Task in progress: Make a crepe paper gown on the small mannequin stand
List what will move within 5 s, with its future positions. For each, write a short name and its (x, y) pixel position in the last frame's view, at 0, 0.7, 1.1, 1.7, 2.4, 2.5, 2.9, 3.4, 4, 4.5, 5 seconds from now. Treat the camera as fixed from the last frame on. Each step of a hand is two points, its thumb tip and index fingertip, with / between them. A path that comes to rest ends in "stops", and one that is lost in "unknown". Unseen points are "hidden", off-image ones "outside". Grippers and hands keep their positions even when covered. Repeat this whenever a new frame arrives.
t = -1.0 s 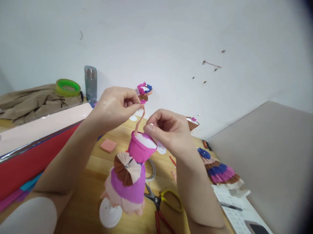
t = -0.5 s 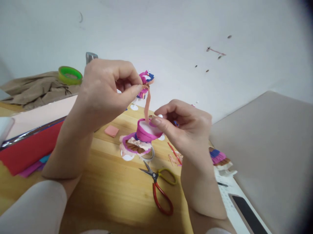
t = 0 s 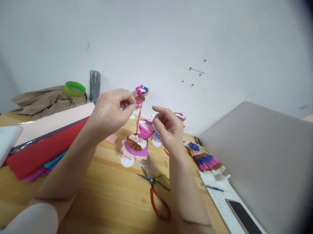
narrow peach crepe paper strip: (139, 118) (154, 125) (154, 122) (154, 114) (151, 126) (150, 128) (149, 127) (151, 127) (154, 124) (156, 126) (155, 128)
left hand: (131, 105)/(133, 109) (144, 122)/(144, 126) (143, 120)/(144, 123) (144, 111)/(143, 114) (143, 124)/(141, 132) (143, 124)/(138, 131) (143, 124)/(139, 132) (143, 126)/(138, 133) (148, 124)/(145, 131) (145, 127)/(150, 134) (146, 128)/(150, 135)
right hand: (153, 119)/(152, 110) (161, 133)/(159, 135) (165, 126)/(165, 127) (168, 120)/(168, 121) (155, 130)/(152, 134) (154, 132)/(151, 134) (152, 133)/(150, 135) (155, 131)/(150, 132) (158, 125)/(155, 124) (158, 127)/(153, 126) (155, 128)/(151, 128)

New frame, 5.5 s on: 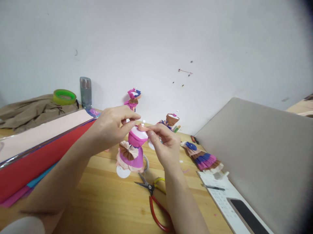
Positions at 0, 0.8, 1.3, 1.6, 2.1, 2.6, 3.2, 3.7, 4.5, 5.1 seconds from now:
mannequin stand with magenta crepe dress: (133, 150) (133, 150) (133, 150) (133, 150) (133, 150) (133, 150) (133, 150) (134, 149) (134, 149) (132, 142)
narrow peach crepe paper strip: (143, 128) (146, 129) (146, 130) (144, 127) (142, 125) (140, 123) (138, 121) (140, 121) (140, 123) (137, 133)
left hand: (135, 120)/(141, 122) (145, 127)/(144, 127) (145, 128)/(139, 132) (138, 124)/(143, 127) (139, 125)/(137, 128) (131, 119)/(134, 126) (125, 115)/(127, 121) (122, 115)/(127, 122) (131, 116)/(133, 123) (128, 123)/(128, 130)
right hand: (149, 130)/(142, 129) (147, 131)/(146, 135) (150, 129)/(149, 134) (151, 129)/(150, 135) (152, 129)/(151, 135) (151, 129)/(147, 130) (152, 130)/(149, 130) (150, 132)/(148, 128) (142, 134)/(143, 135) (133, 143)/(133, 142)

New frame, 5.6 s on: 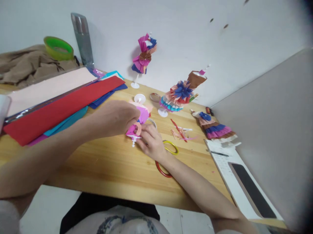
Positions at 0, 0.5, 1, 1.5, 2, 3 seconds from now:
mannequin stand with magenta crepe dress: (139, 119) (136, 126) stops
narrow peach crepe paper strip: (138, 128) (134, 138) (136, 143) (135, 154) (135, 157) (130, 148)
scissors with red and yellow handles: (164, 161) (164, 161) (164, 161) (164, 161) (164, 161) (176, 142)
thin white tape roll: (151, 124) (151, 124) (151, 124) (151, 124) (151, 124) (153, 133)
left hand: (132, 117)/(127, 125) (128, 136)/(129, 141) (129, 149)/(129, 147) (139, 159)/(134, 161) (137, 159)/(132, 166) (134, 152)/(127, 159)
right hand: (136, 139)/(133, 134) (142, 139)/(145, 134) (145, 139)/(142, 140) (141, 150)/(137, 150) (140, 153)/(138, 149) (170, 146)/(163, 132)

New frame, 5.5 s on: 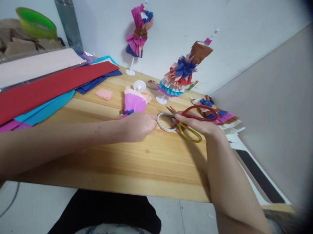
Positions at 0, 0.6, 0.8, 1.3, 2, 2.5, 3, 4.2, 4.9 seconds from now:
narrow peach crepe paper strip: hidden (121, 128) (120, 132) (117, 134) (112, 139) (114, 137) (117, 133) stops
scissors with red and yellow handles: (182, 117) (181, 125) (150, 149) (141, 149) (141, 146) (141, 140) (141, 142) (141, 145) (151, 135)
left hand: (151, 130)/(149, 135) (122, 136)/(109, 146) (123, 139)/(110, 150) (120, 139)/(106, 153) (118, 138)/(104, 150) (119, 131)/(109, 142) (118, 139)/(115, 142) (116, 136)/(116, 136) (115, 137)/(116, 136)
right hand: (173, 116)/(174, 125) (167, 123)/(169, 129) (140, 146)/(148, 151) (133, 147)/(140, 150) (134, 145)/(137, 147) (134, 139)/(138, 142) (134, 140)/(137, 143) (134, 145)/(139, 147) (150, 137)/(152, 135)

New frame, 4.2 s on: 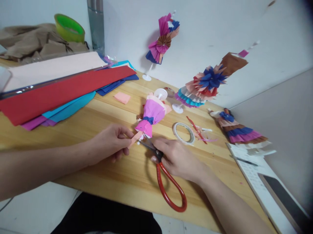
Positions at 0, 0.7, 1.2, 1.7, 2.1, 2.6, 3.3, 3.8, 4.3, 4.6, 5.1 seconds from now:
mannequin stand with magenta crepe dress: (151, 116) (151, 116) (150, 114) (150, 113) (154, 107) (168, 102) (166, 93) (168, 89) (163, 84) (162, 82) (159, 86)
narrow peach crepe paper strip: (135, 138) (135, 139) (135, 138) (138, 135) (146, 118) (162, 105) (174, 82) (188, 69) (176, 64) (172, 62) (171, 61)
scissors with red and yellow handles: (159, 155) (169, 145) (166, 144) stops
left hand: (136, 143)/(135, 143) (135, 144)/(134, 143) (136, 143)/(134, 144) (135, 140)/(131, 144) (142, 124)/(136, 130) (158, 114)/(149, 123) (199, 16)/(184, 44) (218, 41)/(216, 37) (195, 42)/(204, 26) (191, 39)/(196, 24) (177, 59)/(194, 26)
right hand: (152, 154)/(157, 157) (167, 147)/(171, 146) (152, 125)/(144, 118) (146, 121)/(140, 117) (154, 112)/(146, 104) (164, 108)/(160, 101) (183, 89)/(181, 88) (183, 87)/(179, 84) (180, 76)/(177, 64) (186, 100)/(183, 97) (178, 159)/(166, 141)

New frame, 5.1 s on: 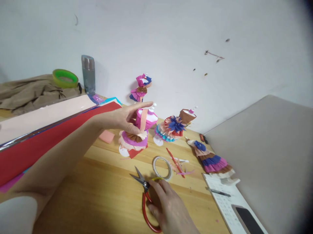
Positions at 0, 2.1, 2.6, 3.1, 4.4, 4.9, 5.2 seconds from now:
scissors with red and yellow handles: (146, 186) (162, 218) (172, 213) (202, 197) (211, 173) (219, 174) (228, 167)
thin white tape roll: (162, 168) (159, 166) (159, 172) (166, 179) hidden (160, 184) (164, 176)
left hand: (141, 133)/(153, 106) (152, 175)/(157, 175) (152, 187)/(157, 180) (149, 177)/(159, 179) unknown
right hand: (156, 205)/(146, 183) (169, 229)/(156, 200) (165, 220)/(162, 191) (214, 231)/(176, 184) (220, 190)/(188, 163) (237, 190)/(194, 163) (246, 177)/(210, 161)

